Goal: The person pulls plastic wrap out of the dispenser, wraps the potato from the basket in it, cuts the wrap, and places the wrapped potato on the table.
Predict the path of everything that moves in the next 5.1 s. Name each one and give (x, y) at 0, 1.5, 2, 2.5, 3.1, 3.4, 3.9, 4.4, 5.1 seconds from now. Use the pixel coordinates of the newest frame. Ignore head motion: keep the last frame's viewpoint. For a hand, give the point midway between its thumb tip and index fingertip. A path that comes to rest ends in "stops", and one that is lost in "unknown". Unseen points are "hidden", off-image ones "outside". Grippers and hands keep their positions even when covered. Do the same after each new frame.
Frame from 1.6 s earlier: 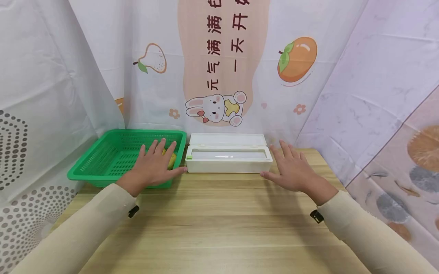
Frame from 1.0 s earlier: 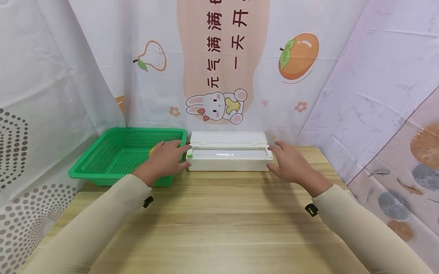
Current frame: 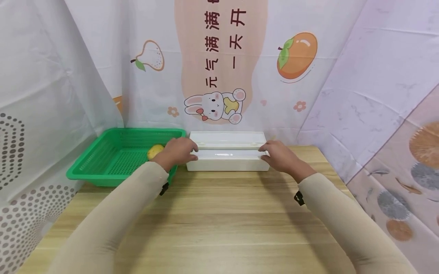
left hand: (195, 156) (196, 154) (197, 148) (195, 149) (195, 147) (194, 147) (193, 145) (193, 141) (190, 137)
right hand: (260, 156) (259, 153) (258, 147) (259, 150) (259, 150) (260, 148) (263, 145) (266, 142) (270, 137)

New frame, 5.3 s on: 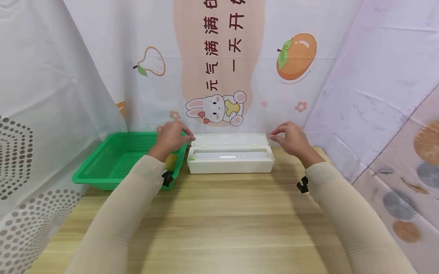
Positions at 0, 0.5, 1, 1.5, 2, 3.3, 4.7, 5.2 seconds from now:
clear plastic wrap: (231, 147) (231, 145) (231, 143) (232, 141) (232, 139) (233, 132) (235, 130) (236, 129)
left hand: (191, 139) (189, 136) (188, 132) (187, 129) (186, 123) (183, 111) (180, 106) (179, 106)
right hand: (272, 137) (274, 134) (274, 131) (276, 126) (278, 122) (284, 109) (296, 103) (302, 103)

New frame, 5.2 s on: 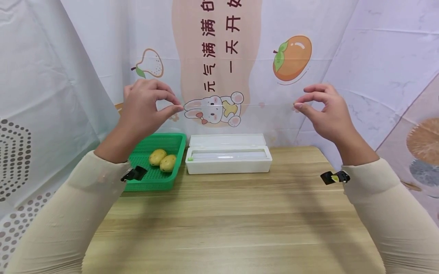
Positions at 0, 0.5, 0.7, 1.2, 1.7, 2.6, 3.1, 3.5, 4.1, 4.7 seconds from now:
clear plastic wrap: (233, 129) (235, 131) (236, 134) (238, 143) (240, 161) (240, 198) (238, 206) (236, 208) (235, 208) (233, 203)
left hand: (177, 107) (175, 110) (175, 115) (173, 136) (176, 175) (187, 243) (191, 259) (192, 262) (193, 257) (189, 246)
right hand: (297, 103) (304, 108) (307, 112) (315, 132) (319, 168) (316, 229) (305, 247) (294, 250) (284, 247) (281, 237)

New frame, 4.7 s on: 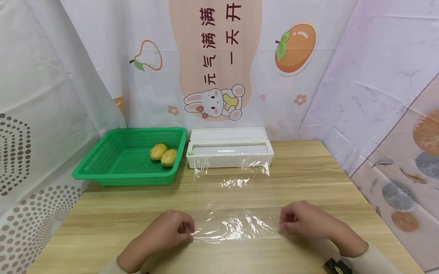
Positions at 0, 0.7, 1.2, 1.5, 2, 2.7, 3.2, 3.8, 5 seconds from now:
left hand: (190, 240) (192, 242) (190, 236) (188, 239) (187, 234) (168, 156) (149, 120) (145, 131) (152, 149)
right hand: (282, 231) (279, 228) (278, 223) (278, 223) (269, 217) stops

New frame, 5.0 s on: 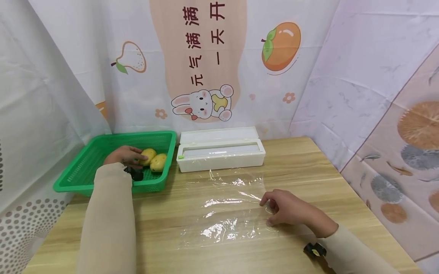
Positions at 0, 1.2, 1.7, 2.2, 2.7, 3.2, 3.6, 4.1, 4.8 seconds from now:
yellow potato: (147, 157) (147, 133) (149, 128) (164, 141) (183, 160) (200, 172) (216, 188) (225, 206) (227, 209)
left hand: (140, 154) (140, 131) (143, 125) (156, 141) (177, 162) (194, 173) (207, 187) (218, 203) (220, 206)

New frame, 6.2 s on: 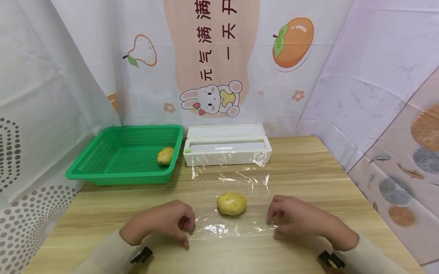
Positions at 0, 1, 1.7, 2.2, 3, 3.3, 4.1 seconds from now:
clear plastic wrap: (231, 197) (230, 193) (229, 187) stops
left hand: (186, 242) (185, 230) (186, 210) (190, 205) (193, 205) (191, 205) (204, 206)
right hand: (272, 230) (274, 221) (270, 205) (264, 203) (267, 203) (270, 204) (255, 209)

